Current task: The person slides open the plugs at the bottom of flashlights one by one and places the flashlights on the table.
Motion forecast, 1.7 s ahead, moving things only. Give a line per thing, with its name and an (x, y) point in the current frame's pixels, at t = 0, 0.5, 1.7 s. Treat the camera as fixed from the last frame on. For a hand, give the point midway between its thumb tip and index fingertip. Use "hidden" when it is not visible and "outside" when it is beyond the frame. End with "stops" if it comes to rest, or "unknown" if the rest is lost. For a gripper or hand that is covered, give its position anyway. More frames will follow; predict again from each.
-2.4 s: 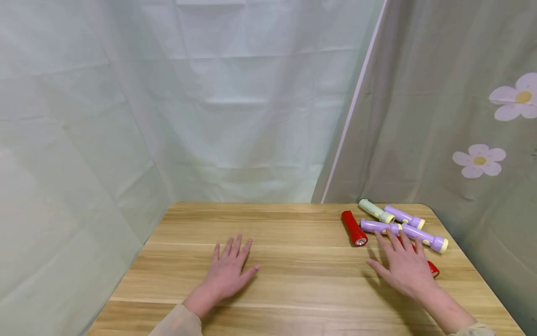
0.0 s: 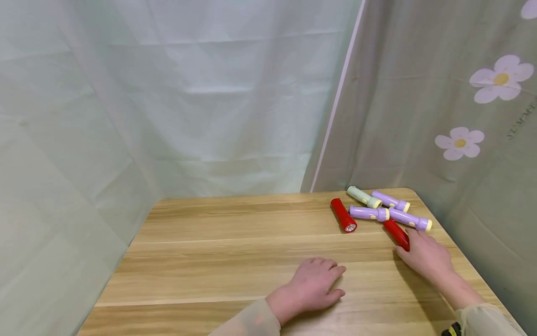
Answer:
left hand: (336, 282) (338, 284) (325, 274)

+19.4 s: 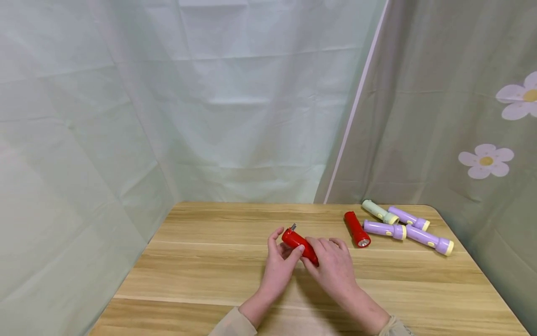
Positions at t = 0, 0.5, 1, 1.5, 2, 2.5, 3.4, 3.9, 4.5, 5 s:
red flashlight: (301, 246) (300, 246) (296, 244) (278, 238) (251, 234) (227, 229) (218, 229) stops
left hand: (284, 238) (290, 243) (286, 240) (267, 234) (242, 228) (217, 225) (207, 225) (206, 225) (201, 217) (226, 218)
right hand: (295, 250) (295, 248) (291, 248) (300, 247) (315, 249) (322, 251) (336, 255) (340, 255) (347, 253) (357, 243)

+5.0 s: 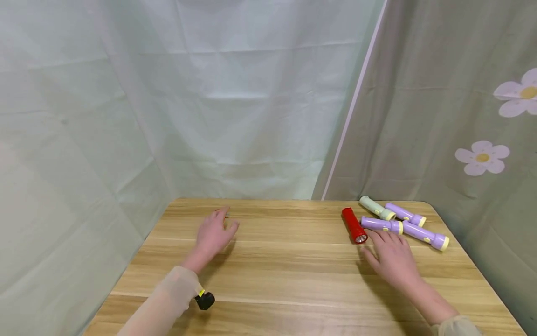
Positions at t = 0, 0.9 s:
left hand: (224, 215) (290, 264)
right hand: (355, 240) (349, 223)

